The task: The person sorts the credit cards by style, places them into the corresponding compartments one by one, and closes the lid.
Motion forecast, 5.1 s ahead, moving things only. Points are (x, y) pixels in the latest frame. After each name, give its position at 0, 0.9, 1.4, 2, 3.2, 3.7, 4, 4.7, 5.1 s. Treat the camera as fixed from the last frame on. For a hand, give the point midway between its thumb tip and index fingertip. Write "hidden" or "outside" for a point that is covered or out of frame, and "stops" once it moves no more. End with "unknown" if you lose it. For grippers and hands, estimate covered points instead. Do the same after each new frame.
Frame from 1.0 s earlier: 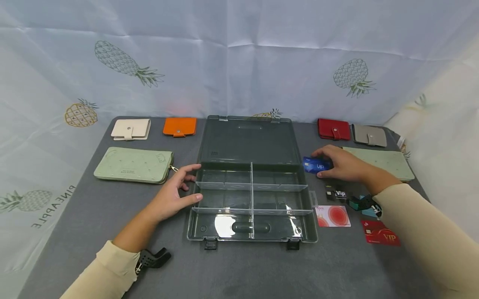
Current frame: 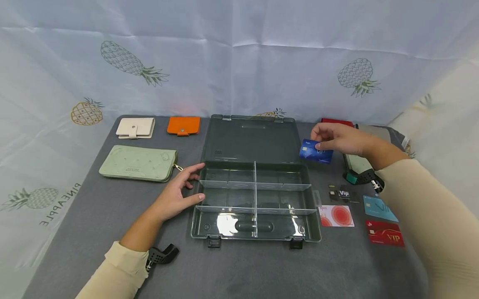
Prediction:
dark blue VIP card: (316, 151) (240, 167) (230, 177) stops
black VIP card: (344, 194) (344, 194) (344, 194) hidden (342, 192) (342, 192) (340, 179) (286, 169) (279, 176)
right hand: (315, 143) (236, 159) (226, 174) (244, 174) (341, 194) (343, 188) (339, 173) (285, 162) (276, 172)

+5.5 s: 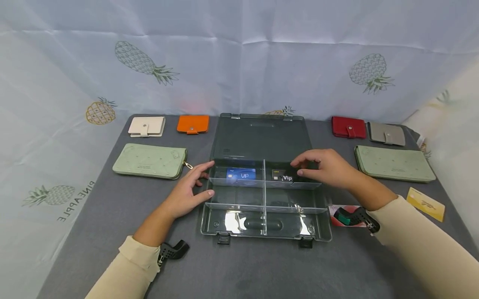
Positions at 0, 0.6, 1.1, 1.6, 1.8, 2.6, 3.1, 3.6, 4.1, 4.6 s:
pink card with red circle: (347, 216) (347, 216) (346, 216) (354, 219) (362, 218) (272, 187) (237, 196) stops
right hand: (298, 171) (344, 198) (351, 220) (359, 216) (366, 213) (274, 181) (235, 191) (244, 189) (314, 204) (390, 235)

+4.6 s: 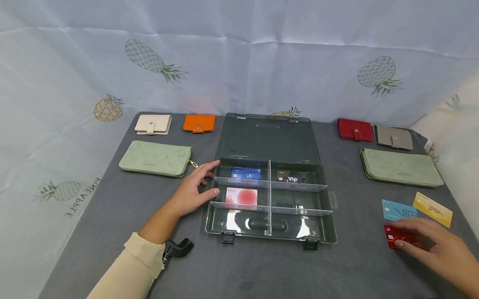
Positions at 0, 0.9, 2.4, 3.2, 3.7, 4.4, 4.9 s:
red VIP card: (403, 238) (404, 239) (300, 200) stops
right hand: (396, 239) (403, 242) (301, 196) (343, 203) (397, 215) (406, 214) (399, 201)

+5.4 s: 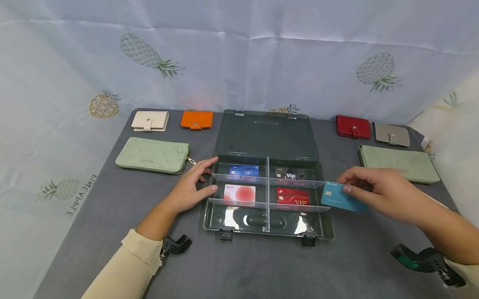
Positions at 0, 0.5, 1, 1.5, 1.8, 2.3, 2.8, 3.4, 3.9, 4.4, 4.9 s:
light blue VIP card: (344, 197) (262, 210) (240, 220) stops
gold card: (432, 206) (432, 206) (432, 206) (432, 206) (432, 206) (432, 206) (428, 203) (416, 208) (356, 204) (302, 221) (297, 223)
right hand: (345, 190) (258, 204) (235, 217) (250, 215) (309, 197) (402, 193) (436, 199) (422, 197) (359, 197) (302, 217) (303, 216)

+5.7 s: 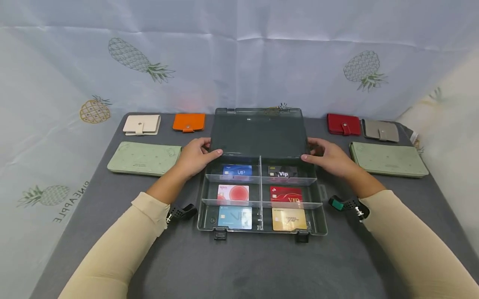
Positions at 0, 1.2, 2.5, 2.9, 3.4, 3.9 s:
translucent grey storage box lid: (259, 133) (265, 177) (265, 158) stops
left hand: (214, 145) (200, 176) (226, 196) (227, 189) (279, 201) (300, 194)
right hand: (307, 148) (332, 182) (240, 196) (232, 187) (286, 197) (306, 195)

